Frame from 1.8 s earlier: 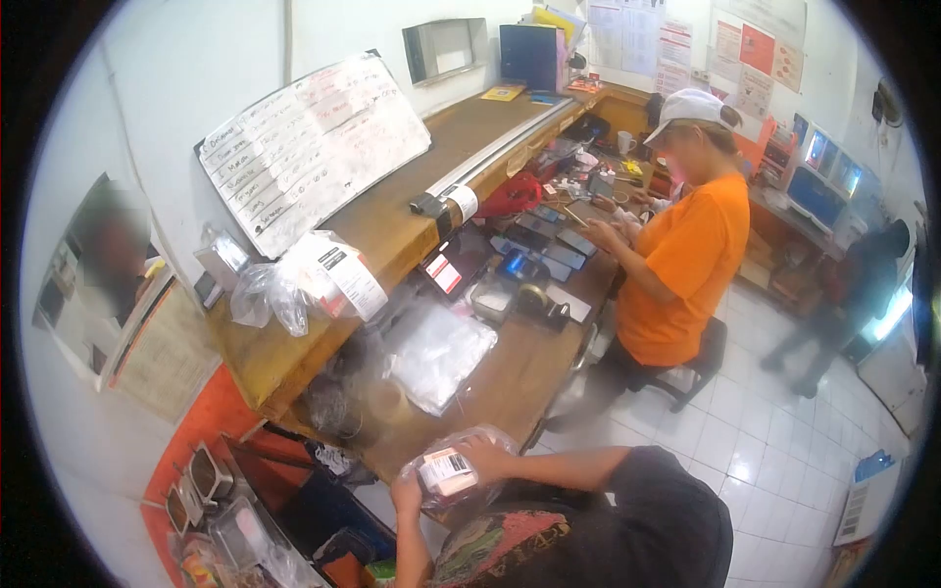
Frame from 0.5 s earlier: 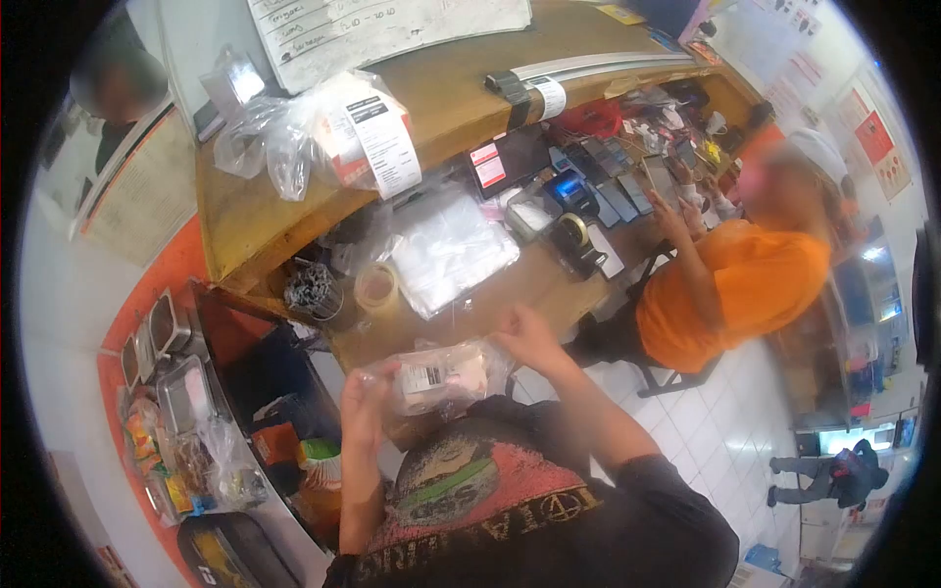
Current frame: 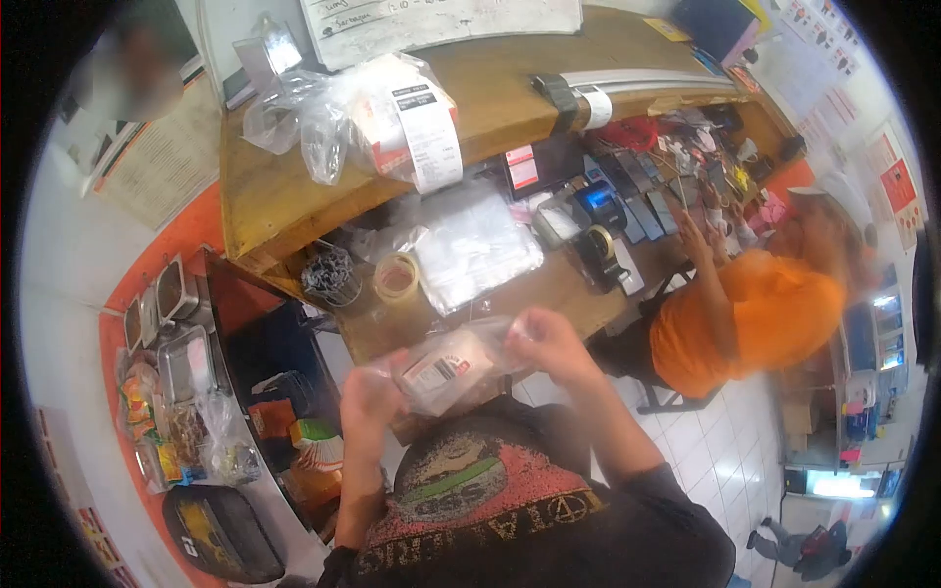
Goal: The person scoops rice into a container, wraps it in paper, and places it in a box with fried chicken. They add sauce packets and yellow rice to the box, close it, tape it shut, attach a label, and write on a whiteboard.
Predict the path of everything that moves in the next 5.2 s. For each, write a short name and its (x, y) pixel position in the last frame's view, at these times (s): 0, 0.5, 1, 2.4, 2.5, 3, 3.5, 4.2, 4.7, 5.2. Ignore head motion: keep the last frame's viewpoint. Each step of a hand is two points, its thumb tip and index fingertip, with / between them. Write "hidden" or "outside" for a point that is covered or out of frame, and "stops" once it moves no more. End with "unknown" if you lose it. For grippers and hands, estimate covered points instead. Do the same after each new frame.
food box in clear plastic bag: (445, 370) (439, 357) (432, 358) (423, 362) (416, 365) (423, 356) (439, 364) (438, 365) (462, 361) (462, 358)
thin white zip tie: hidden hidden hidden hidden hidden hidden (469, 308) (495, 303) (516, 299) hidden
left hand: (398, 391)/(386, 378) (406, 389)/(400, 378) (381, 393)/(377, 384) (377, 389)/(373, 373) (386, 400)/(360, 376) (446, 369)/(420, 332) (443, 373)/(439, 353) (442, 376)/(435, 363) (445, 372)/(440, 363) (453, 373)/(448, 360)
right hand: (507, 342)/(508, 332) (438, 238)/(433, 231) (417, 229)/(416, 224) (505, 378)/(494, 361) (502, 374)/(481, 331) (433, 359)/(426, 335) (471, 318)/(470, 320) (462, 311)/(469, 310) (511, 311)/(507, 308) (515, 312)/(511, 309)

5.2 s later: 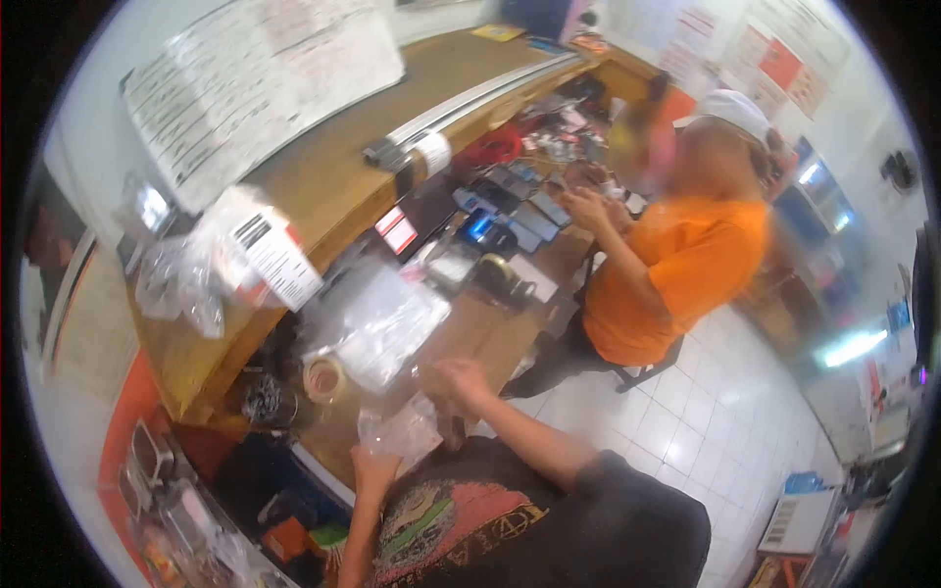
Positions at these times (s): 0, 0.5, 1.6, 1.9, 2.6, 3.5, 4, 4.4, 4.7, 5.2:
printed white receipt label: (431, 153) (431, 153) (431, 153) (431, 153) (431, 153) (431, 153) (431, 153) (431, 153) (436, 176) (493, 326)
left hand: (401, 449)/(392, 438) (398, 437)/(394, 430) (407, 445)/(412, 441) (402, 441)/(403, 435) (400, 443)/(398, 436) (398, 442)/(398, 437) (391, 443)/(389, 440) (401, 432)/(388, 420) (431, 386)/(418, 372) (490, 328)/(487, 322)
right hand: (435, 371)/(431, 369) (403, 439)/(394, 431) (402, 423)/(406, 424) (415, 420)/(410, 410) (405, 428)/(400, 412) (400, 434)/(390, 419) (404, 426)/(396, 418) (452, 176)/(467, 157) (447, 190)/(451, 182) (534, 310)/(533, 304)

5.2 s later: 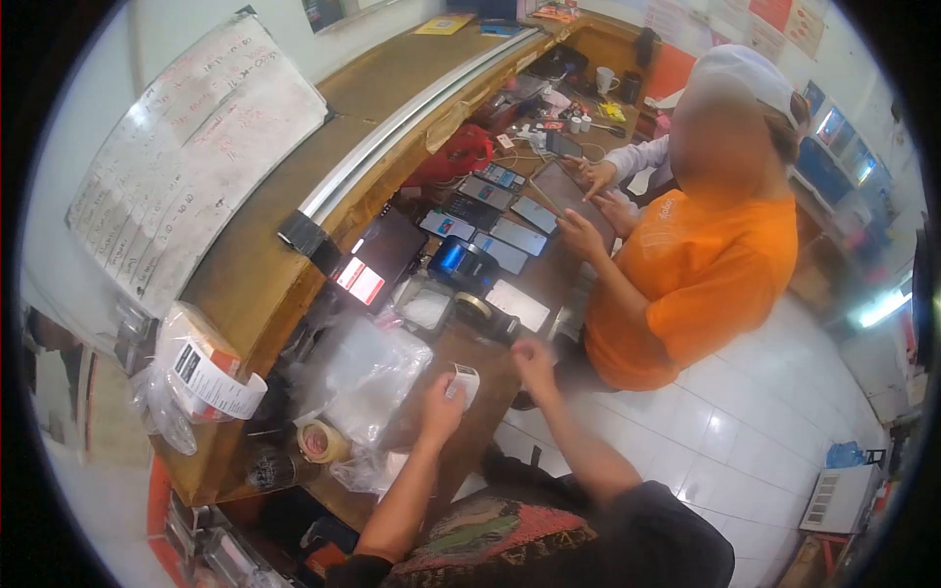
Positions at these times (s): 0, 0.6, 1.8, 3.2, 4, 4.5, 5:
printed white receipt label: (463, 385) (522, 368) (497, 381) (469, 375) (475, 381) stops
left hand: (461, 386)/(459, 378) (521, 356)/(524, 352) (494, 366)/(497, 360) (461, 367)/(463, 360) (466, 372)/(463, 364) stops
right hand: (513, 355)/(512, 348) (501, 322)/(503, 326) (490, 302)/(486, 299) (482, 307)/(482, 300) (478, 303)/(478, 297) stops

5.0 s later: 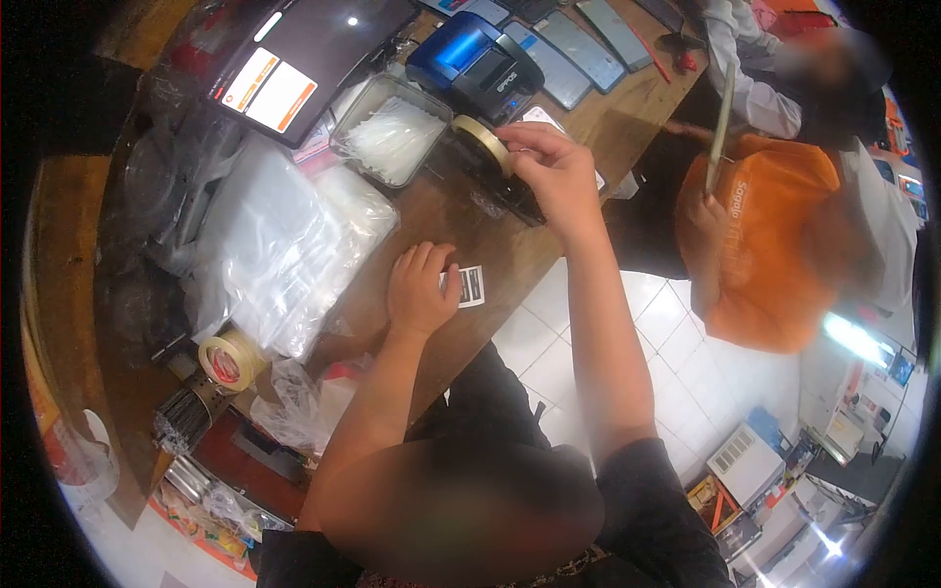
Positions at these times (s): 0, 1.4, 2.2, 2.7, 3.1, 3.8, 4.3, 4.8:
narrow tape roll with black core: (481, 143) (478, 143) (495, 150) (493, 148) (494, 159) (496, 180) hidden hidden
left hand: (454, 268)/(450, 250) (453, 267)/(448, 249) (488, 133)/(481, 115) (504, 144)/(495, 119) (512, 168)/(497, 159) (478, 157)/(469, 135) (481, 161)/(478, 140) (479, 137)/(475, 132)
right hand: (514, 157)/(500, 136) (508, 164)/(492, 130) (510, 174)/(513, 143) stops

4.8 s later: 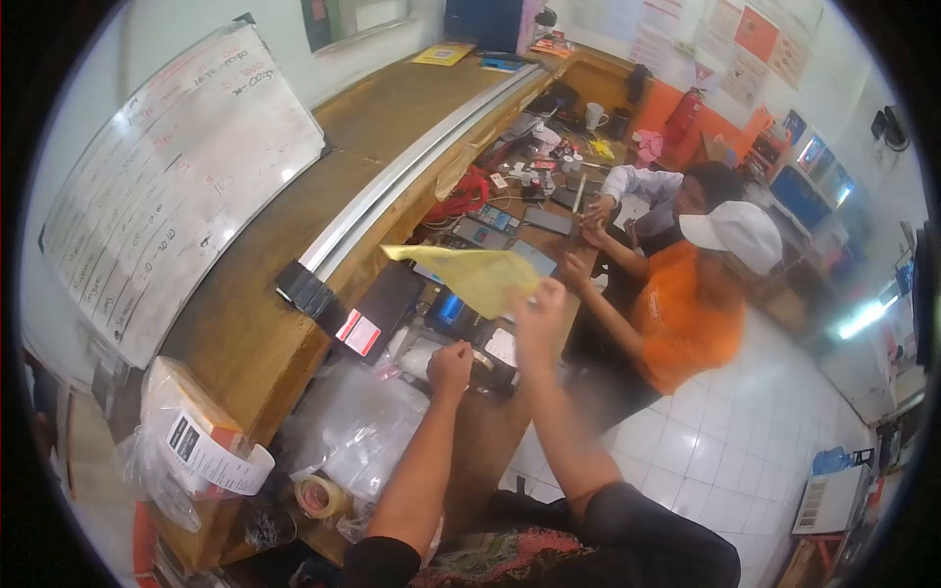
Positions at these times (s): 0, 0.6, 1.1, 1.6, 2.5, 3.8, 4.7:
yellow paper slip: (473, 275) (501, 259) (428, 258) stops
right hand: (509, 294)/(515, 284) (523, 277)/(527, 271) (491, 263)/(490, 265) (497, 360)/(494, 355) stops

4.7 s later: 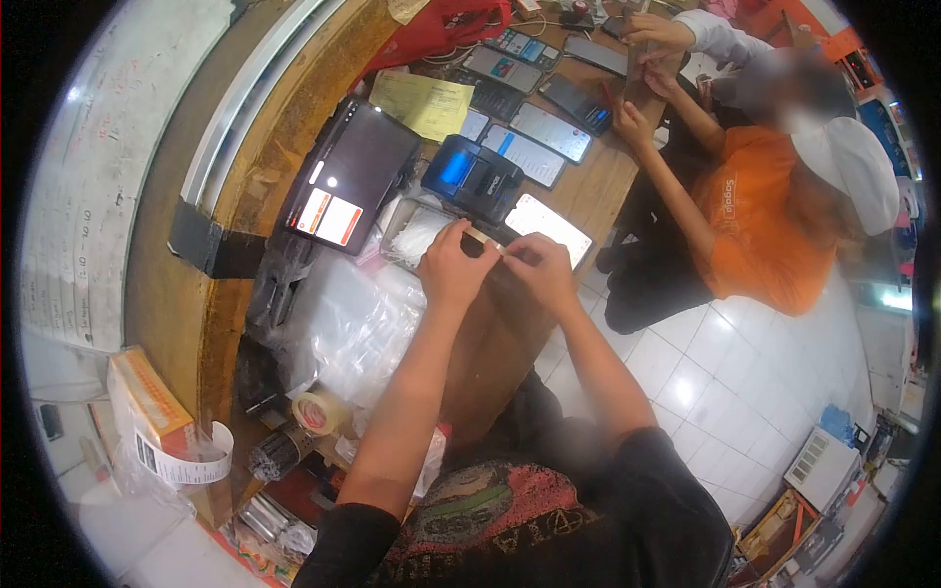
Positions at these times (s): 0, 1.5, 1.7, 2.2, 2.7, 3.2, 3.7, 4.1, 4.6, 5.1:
printed white receipt label: hidden hidden hidden (439, 336) outside outside outside outside outside outside
narrow tape roll with black core: (482, 241) (477, 238) (477, 239) (441, 254) outside outside outside outside outside outside
left hand: (487, 242)/(467, 223) (470, 242)/(460, 220) (469, 250)/(457, 237) (428, 279)/(405, 239) outside/(231, 536) outside outside outside outside outside
right hand: (511, 260)/(514, 251) (502, 254)/(504, 241) (495, 252)/(500, 234) (449, 290)/(462, 256) outside outside outside outside outside outside

